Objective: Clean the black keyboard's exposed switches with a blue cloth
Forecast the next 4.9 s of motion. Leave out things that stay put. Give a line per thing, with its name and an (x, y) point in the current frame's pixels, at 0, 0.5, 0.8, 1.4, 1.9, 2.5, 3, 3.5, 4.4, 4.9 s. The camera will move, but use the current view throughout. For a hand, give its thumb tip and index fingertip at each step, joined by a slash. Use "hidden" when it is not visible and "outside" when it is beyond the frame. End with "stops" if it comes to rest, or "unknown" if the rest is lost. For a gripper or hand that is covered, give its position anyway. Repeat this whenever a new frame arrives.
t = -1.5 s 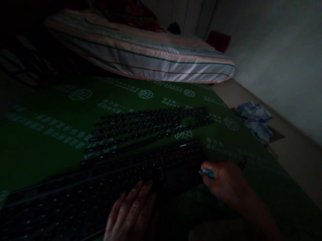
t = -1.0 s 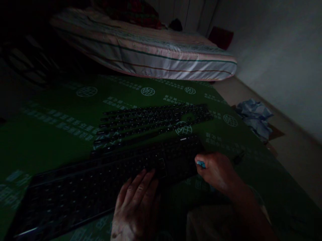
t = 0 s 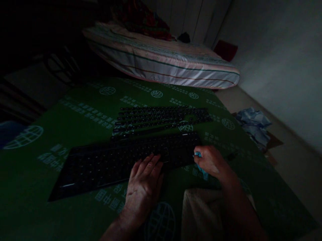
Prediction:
blue cloth: (201, 165) (201, 164) (203, 163) (210, 159) (205, 161) (210, 159) (210, 161) (208, 157) (210, 161) (212, 161)
right hand: (197, 157)/(195, 159) (196, 156)/(195, 160) (199, 155)/(197, 159) (205, 153)/(203, 154) (202, 155)/(199, 156) (207, 152)/(205, 152) (207, 155)/(203, 155) (206, 155)/(202, 155) stops

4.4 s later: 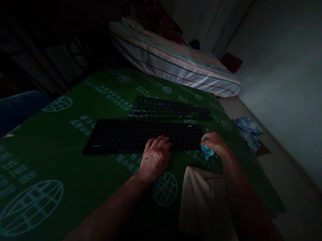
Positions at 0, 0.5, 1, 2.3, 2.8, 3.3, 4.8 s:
blue cloth: (207, 150) (208, 151) (204, 147) hidden hidden hidden (196, 153)

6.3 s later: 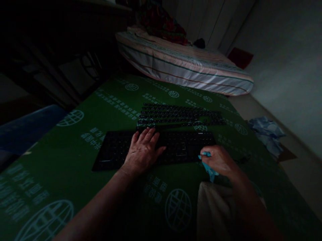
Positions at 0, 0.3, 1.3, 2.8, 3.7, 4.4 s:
blue cloth: (208, 167) (207, 168) (202, 168) (200, 166) (198, 164) (198, 165)
right hand: (202, 157)/(200, 160) (200, 157)/(198, 160) (197, 157)/(195, 160) stops

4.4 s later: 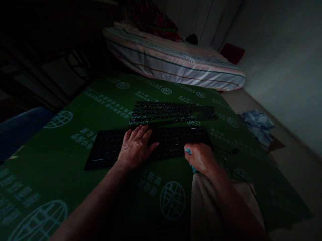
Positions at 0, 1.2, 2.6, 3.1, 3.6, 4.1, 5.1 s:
blue cloth: (191, 159) (188, 157) (190, 163) (193, 162) (197, 155) (190, 152) (192, 152)
right hand: (188, 152)/(187, 154) (187, 149)/(185, 149) (188, 150)/(186, 150) (191, 151)/(188, 150) (194, 151)/(190, 147) (193, 154)/(188, 154) (192, 153)/(191, 156)

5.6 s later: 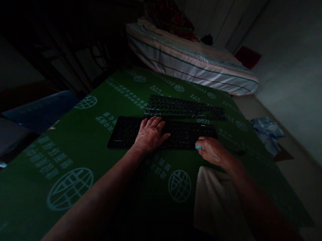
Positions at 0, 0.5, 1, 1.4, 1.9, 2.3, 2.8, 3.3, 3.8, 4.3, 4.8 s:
blue cloth: (199, 147) (198, 145) (198, 146) (204, 154) (202, 156) (197, 153) (191, 158) (191, 162) (194, 163) (195, 168) (195, 169)
wire keycap puller with black handle: (241, 152) (241, 152) (241, 152) (241, 152) (241, 152) (241, 152) (243, 150) (246, 148) (257, 160) (219, 156) (223, 155)
left hand: (168, 134)/(165, 123) (168, 134)/(164, 123) (168, 133)/(164, 122) (167, 132)/(164, 122) (198, 159)/(197, 147) (206, 161)/(200, 155) (192, 165)/(190, 153) (195, 164)/(191, 159) (198, 165)/(194, 161) (204, 172)/(201, 158) (203, 173)/(202, 160)
right hand: (201, 148)/(200, 153) (200, 148)/(199, 152) (200, 148)/(198, 152) (201, 154)/(197, 153) (206, 151)/(200, 149) (203, 160)/(199, 148) (249, 155)/(241, 147) (248, 154)/(242, 152) (241, 156)/(240, 158) (207, 156)/(206, 158) (211, 155)/(210, 154)

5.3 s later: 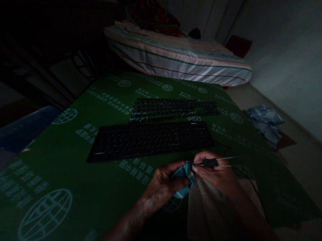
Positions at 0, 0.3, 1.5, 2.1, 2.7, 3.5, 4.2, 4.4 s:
blue cloth: (184, 179) (184, 180) (197, 160) (194, 158) stops
wire keycap puller with black handle: (210, 163) (210, 165) (209, 143) (202, 141) (202, 144) (206, 147) (208, 145) (205, 145)
left hand: (191, 183)/(192, 170) (192, 183)/(192, 171) (194, 172)/(199, 160) (192, 172)/(192, 158) (192, 172)/(191, 158) (191, 170)/(191, 158) stops
right hand: (194, 168)/(195, 165) (194, 168)/(195, 168) (195, 144)/(198, 146) (188, 145)/(191, 145) (189, 148)/(191, 147) (194, 149)/(195, 149) (196, 143)/(196, 146) (194, 144)/(194, 145)

